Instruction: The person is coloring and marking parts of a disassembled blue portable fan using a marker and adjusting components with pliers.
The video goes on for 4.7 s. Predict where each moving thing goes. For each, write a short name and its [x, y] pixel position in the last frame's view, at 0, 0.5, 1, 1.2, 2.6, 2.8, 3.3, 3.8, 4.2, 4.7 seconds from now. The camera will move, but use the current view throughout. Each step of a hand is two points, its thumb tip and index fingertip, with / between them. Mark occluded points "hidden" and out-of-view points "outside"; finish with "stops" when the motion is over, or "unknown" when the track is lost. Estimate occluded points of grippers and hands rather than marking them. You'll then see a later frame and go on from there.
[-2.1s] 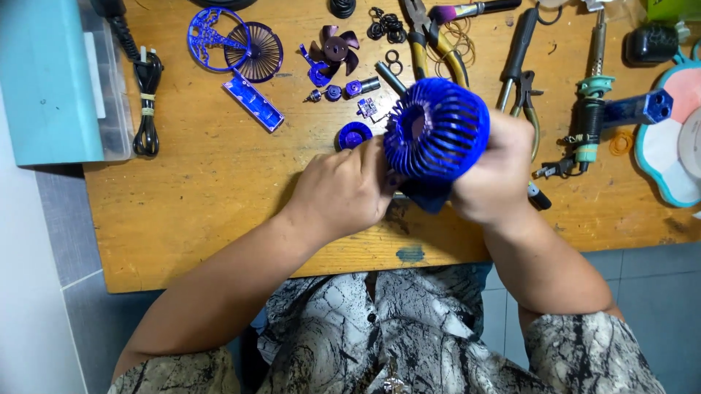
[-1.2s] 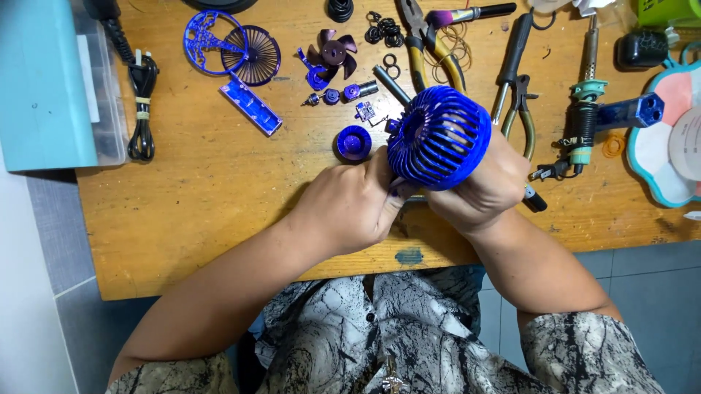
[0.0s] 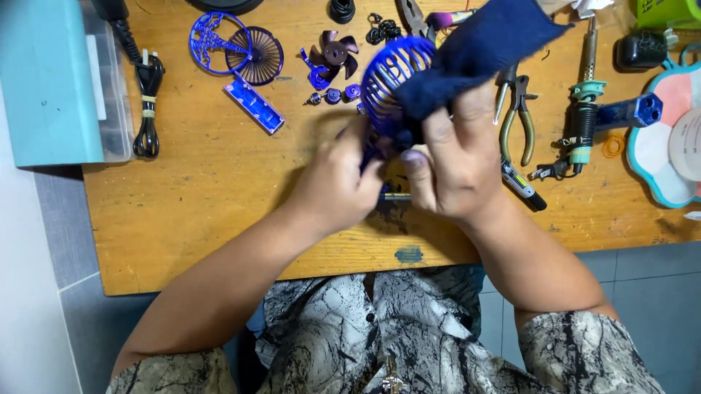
blue fan housing with handle: [394, 93] [376, 127] hidden hidden [406, 132] [388, 87] [424, 136] [420, 205] [424, 147] [434, 176]
dark blue cloth: [482, 53] [430, 68] [422, 70] [430, 73] [447, 75] [427, 94] [452, 78] [424, 179] [443, 104] [433, 141]
left hand: [378, 168]/[381, 126] [361, 154]/[357, 146] [368, 170]/[382, 136] [356, 167]/[376, 131] [373, 177]/[398, 136] [387, 145]/[395, 129] [407, 187]/[395, 201] [385, 223]/[389, 218] [415, 189]/[397, 206] [398, 203]/[404, 205]
right hand: [413, 156]/[413, 92] [392, 143]/[412, 85] [392, 143]/[383, 107] [393, 148]/[388, 115] [408, 172]/[441, 104] [410, 168]/[445, 85] [456, 178]/[477, 80] [475, 211]/[396, 168] [470, 175]/[451, 83] [511, 144]/[420, 127]

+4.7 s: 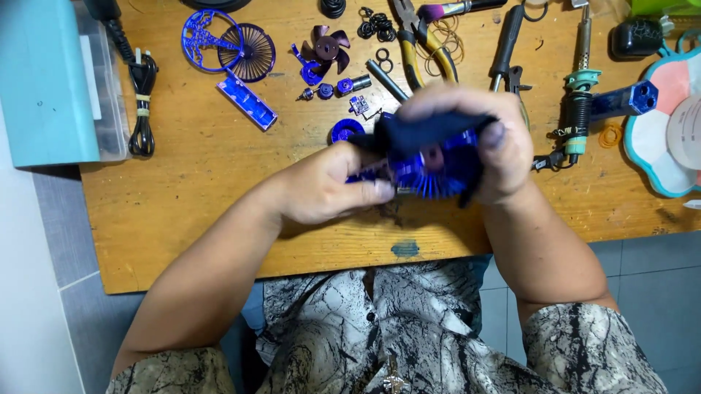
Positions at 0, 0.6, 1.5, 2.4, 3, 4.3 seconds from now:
blue fan housing with handle: [425, 167] [374, 100] [405, 162] [394, 142] [388, 148] [417, 122]
dark blue cloth: [422, 131] [402, 79] [428, 133] [419, 147] [400, 167] [456, 83]
left hand: [391, 196]/[397, 198] [377, 160]/[378, 153] [378, 199]/[393, 175] [392, 164]/[400, 89] [382, 178]/[408, 105] [413, 197]/[372, 161]
right hand: [497, 132]/[410, 119] [397, 127]/[438, 38] [450, 161]/[404, 97] [446, 133]/[421, 101] [412, 126]/[373, 125] [485, 69]/[444, 46]

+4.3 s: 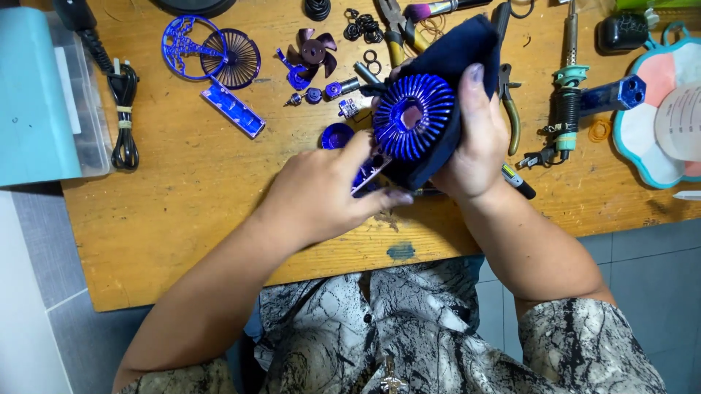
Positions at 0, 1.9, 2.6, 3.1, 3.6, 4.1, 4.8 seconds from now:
blue fan housing with handle: [410, 123] [317, 46] [335, 45] [323, 46] [333, 41] stops
dark blue cloth: [449, 88] [511, 60] stops
makeup brush with purple bristles: [447, 5] hidden [383, 123] [360, 166] [384, 135] [364, 176] [378, 160]
left hand: [408, 199]/[365, 163] [347, 107]/[341, 97] [320, 92]/[351, 82] [317, 92]/[343, 76] [327, 94]/[351, 86] [328, 93]/[357, 80] [324, 91]/[349, 85]

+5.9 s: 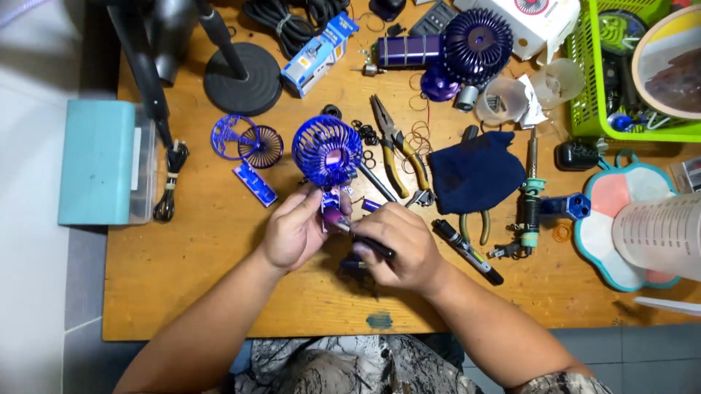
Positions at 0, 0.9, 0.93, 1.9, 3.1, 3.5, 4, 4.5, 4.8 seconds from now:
blue fan housing with handle: [328, 161] [323, 150] [322, 150] [343, 158] [330, 149] [333, 149] [325, 150] [340, 159] [329, 153]
makeup brush with purple bristles: [359, 235] [359, 228] [360, 225] [358, 229] [357, 246] [370, 235] [351, 244] [373, 238] [356, 249]
left hand: [320, 192]/[338, 186] [319, 180]/[337, 173] [319, 180]/[336, 172] [320, 182]/[337, 208] [321, 184]/[342, 177] [326, 190]/[345, 184] [324, 186]/[343, 178] [331, 197]/[350, 193] [323, 189]/[345, 181]
right hand: [358, 254]/[351, 235] [363, 236]/[355, 222] [365, 234]/[357, 220] [351, 246]/[348, 225] [357, 259]/[350, 237] [363, 252]/[354, 232] [350, 249]/[346, 232] [368, 253]/[363, 234] [357, 259]/[350, 240]

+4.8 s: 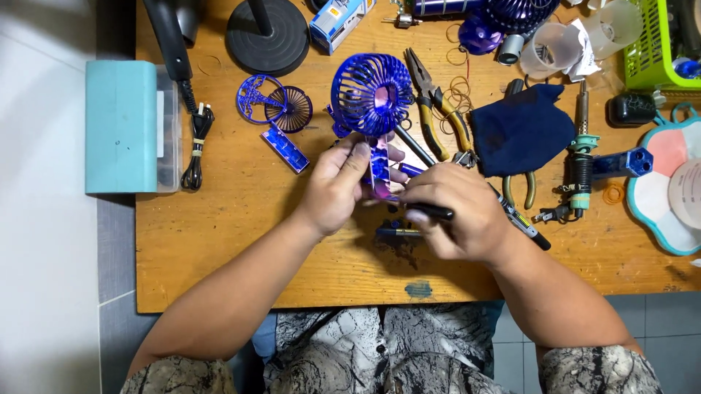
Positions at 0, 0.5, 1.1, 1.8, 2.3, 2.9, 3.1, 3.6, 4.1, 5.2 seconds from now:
blue fan housing with handle: [372, 106] [378, 112] [374, 112] [373, 108] [381, 113] [389, 117] [385, 114] [379, 115] [383, 117] [385, 116]
makeup brush with purple bristles: [413, 205] [429, 178] [429, 192] [431, 189] [423, 184] [428, 198] [423, 192] [448, 180] [427, 194] [423, 200]
left hand: [367, 146]/[388, 139] [372, 147]/[391, 141] [372, 151]/[389, 134] [370, 146]/[389, 134] [377, 153]/[395, 142] [378, 155]/[397, 153] [378, 155]/[396, 150] [374, 155]/[394, 145] [378, 155]/[395, 151] [372, 151]/[396, 147]
right hand: [417, 214]/[404, 197] [426, 201]/[417, 177] [426, 194]/[416, 186] [429, 204]/[418, 186] [423, 204]/[413, 178] [425, 204]/[415, 194] [430, 199]/[416, 183] [449, 187]/[432, 178] [425, 205]/[417, 188] [424, 210]/[411, 194]

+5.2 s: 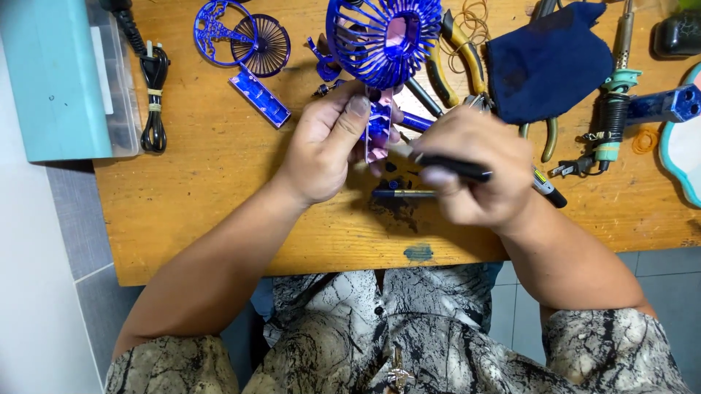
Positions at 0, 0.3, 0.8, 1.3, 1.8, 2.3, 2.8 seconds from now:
blue fan housing with handle: [382, 49] [384, 46] [392, 44] [386, 38] [388, 41] [381, 34] [386, 38]
makeup brush with purple bristles: [429, 161] [416, 173] [442, 142] [409, 178] [442, 149] [422, 170] [420, 160]
right hand: [431, 174]/[415, 152] [422, 186]/[405, 163] [436, 186]/[424, 144] [415, 190]/[399, 168] [433, 180]/[414, 151] [427, 184]/[408, 162] [420, 176]/[403, 150]

